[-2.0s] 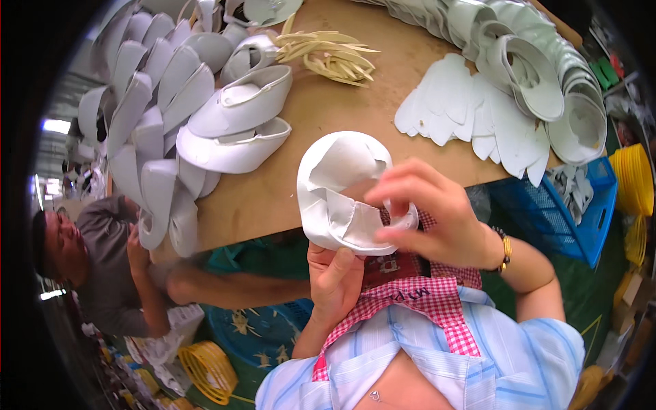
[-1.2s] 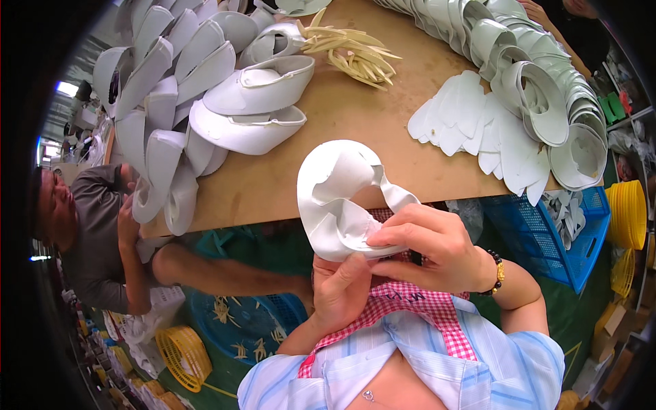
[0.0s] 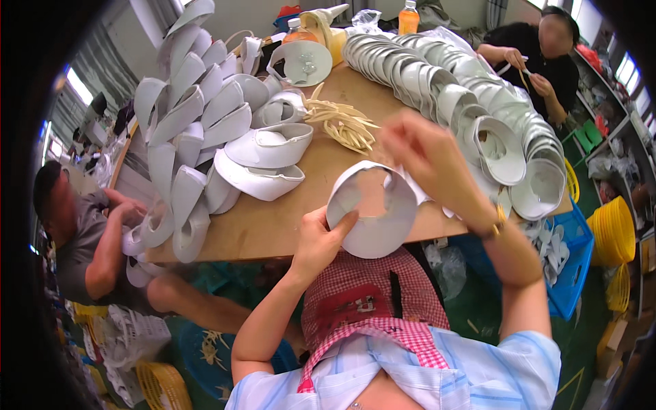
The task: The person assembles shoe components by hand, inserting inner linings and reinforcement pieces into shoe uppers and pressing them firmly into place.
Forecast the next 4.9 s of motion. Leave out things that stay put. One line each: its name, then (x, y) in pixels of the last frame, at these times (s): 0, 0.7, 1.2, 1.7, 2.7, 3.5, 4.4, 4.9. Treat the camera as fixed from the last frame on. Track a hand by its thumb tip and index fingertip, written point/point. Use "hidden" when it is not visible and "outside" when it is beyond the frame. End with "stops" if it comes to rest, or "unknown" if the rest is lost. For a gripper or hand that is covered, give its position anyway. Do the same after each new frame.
white shoe upper with rhinestone bow: (373, 209) (366, 205) (368, 211) (378, 201) (371, 211) (366, 213) (360, 206) (361, 211)
left hand: (359, 214)/(358, 211) (380, 232)/(385, 211) (351, 229)/(341, 193) (355, 167)/(351, 161) (367, 237)/(368, 218) (356, 231)/(363, 218) (346, 233)/(355, 223) (343, 242)/(351, 228)
right hand: (382, 150)/(388, 149) (366, 197)/(384, 200) (395, 226)/(397, 218) (403, 223)/(407, 221) (374, 195)/(392, 205) (393, 189)/(395, 199) (387, 222)/(396, 224) (379, 218)/(389, 216)

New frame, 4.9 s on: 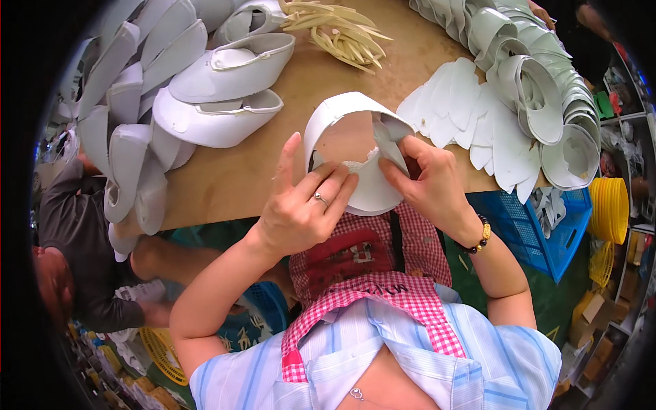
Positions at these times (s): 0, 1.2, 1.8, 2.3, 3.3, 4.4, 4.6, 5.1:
white shoe upper with rhinestone bow: (360, 153) (396, 152) (391, 158) (388, 160) (361, 150) (347, 133) (342, 147) (344, 135)
left hand: (335, 195)/(345, 176) (340, 179)/(359, 161) (349, 191)/(357, 174) (341, 185)/(348, 164) (310, 179)/(314, 163) (296, 189)/(300, 174) (308, 194)/(316, 181) (316, 204)/(333, 185)
right hand: (384, 164)/(397, 159) (392, 198)/(396, 175) (400, 216)/(397, 191) (381, 225)/(376, 196) (361, 207)/(348, 175) (351, 196)/(327, 165) (352, 202)/(342, 185) (400, 175)/(383, 157)

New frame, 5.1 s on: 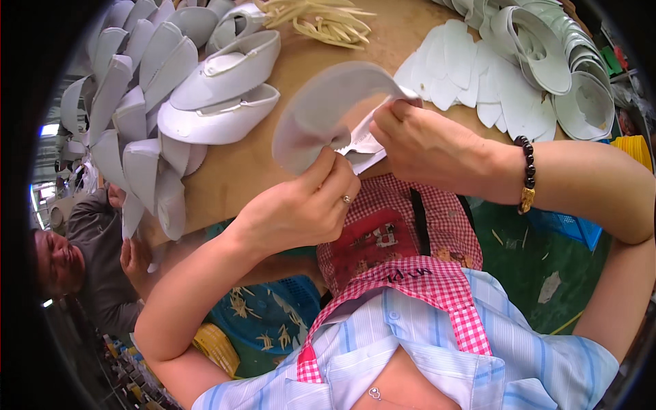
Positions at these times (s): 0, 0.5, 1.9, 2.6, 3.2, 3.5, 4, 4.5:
white shoe upper with rhinestone bow: (343, 116) (335, 148) (340, 129) (328, 125) (315, 144) (318, 148) (318, 150) (311, 151)
left hand: (325, 187)/(340, 165) (342, 195)/(345, 176) (385, 179)/(348, 143) (344, 165)/(344, 142) (316, 170)/(304, 145) (309, 187)/(307, 163) (315, 194)/(310, 167) (305, 203)/(301, 176)
right hand: (408, 148)/(387, 132) (372, 154)/(369, 138) (371, 140)/(358, 127) (367, 163)/(358, 144) (364, 164)/(351, 149) (365, 167)/(340, 147) (365, 173)/(342, 154) (360, 182)/(329, 160)

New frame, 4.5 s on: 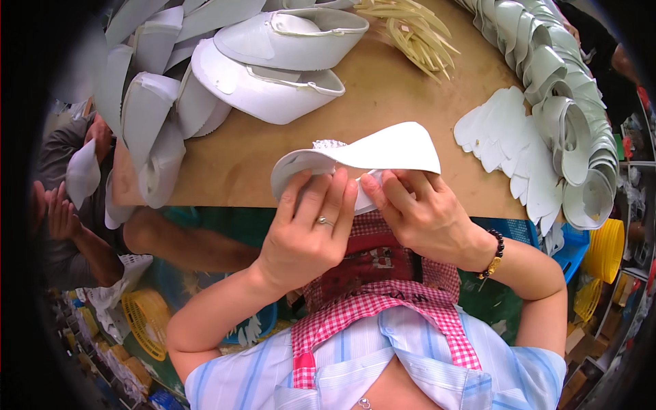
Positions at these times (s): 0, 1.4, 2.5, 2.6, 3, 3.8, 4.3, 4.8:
white shoe upper with rhinestone bow: (356, 164) (368, 151) (419, 122) (413, 118) (400, 115) (398, 119) stops
left hand: (332, 217)/(339, 187) (367, 214)/(366, 189) (399, 200)/(403, 176) (394, 198)/(402, 177) (390, 189)/(397, 166) (387, 186)/(393, 163) (389, 187)/(395, 164) (386, 189)/(388, 166)
right hand: (394, 211)/(373, 181) (418, 195)/(417, 172) (437, 175)/(431, 160) (442, 170)/(433, 156) (440, 155)/(427, 135) (432, 152)/(425, 145) (432, 160)/(427, 152) (436, 169)/(423, 159)

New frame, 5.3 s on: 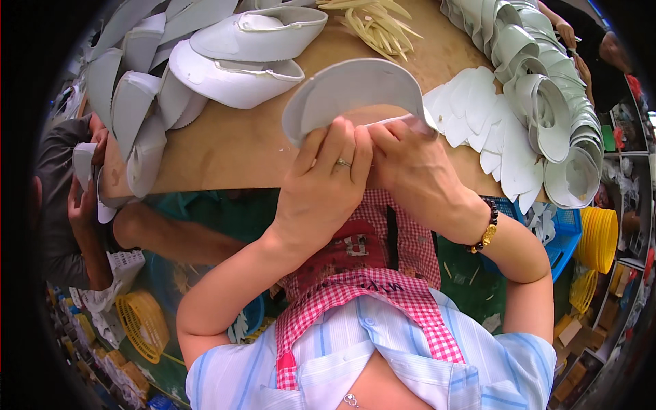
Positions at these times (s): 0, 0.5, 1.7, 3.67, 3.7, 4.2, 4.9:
white shoe upper with rhinestone bow: (358, 107) (358, 113) (384, 119) (404, 103) (393, 112) (376, 121) (382, 144)
left hand: (348, 167)/(350, 145) (330, 173)/(344, 142) (366, 184)/(377, 154) (365, 138)/(380, 104) (357, 132)/(372, 103) (341, 130)/(363, 131) (363, 162)/(377, 158)
right hand: (383, 167)/(379, 156) (395, 176)/(378, 149) (413, 178)/(407, 154) (416, 186)/(420, 163) (410, 190)/(414, 169) (409, 195)/(413, 185) (398, 224)/(396, 208)

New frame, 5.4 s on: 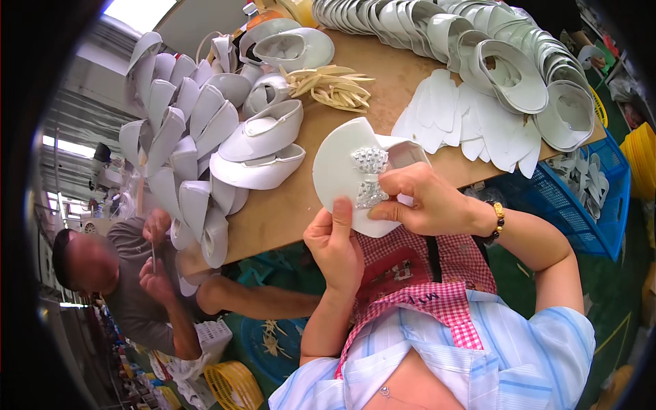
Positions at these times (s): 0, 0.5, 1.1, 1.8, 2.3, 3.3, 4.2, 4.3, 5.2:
white shoe upper with rhinestone bow: (367, 177) (365, 173) (350, 198) (360, 199) (373, 169) (367, 157) (360, 160) stops
left hand: (341, 201)/(353, 191) (384, 223)/(371, 186) (315, 190)/(330, 174) (309, 189)/(331, 186) (351, 184)/(355, 176) (336, 166)/(334, 180) (337, 208)/(348, 191) (337, 208)/(348, 190) (338, 219)/(349, 197)
right hand: (380, 216)/(397, 205) (360, 175)/(372, 186) (373, 226)/(381, 216) (363, 227)/(379, 217) (405, 132)/(383, 151) (372, 238)/(347, 174) (374, 206)/(361, 192) (374, 206)/(361, 190) (401, 152)/(402, 137)

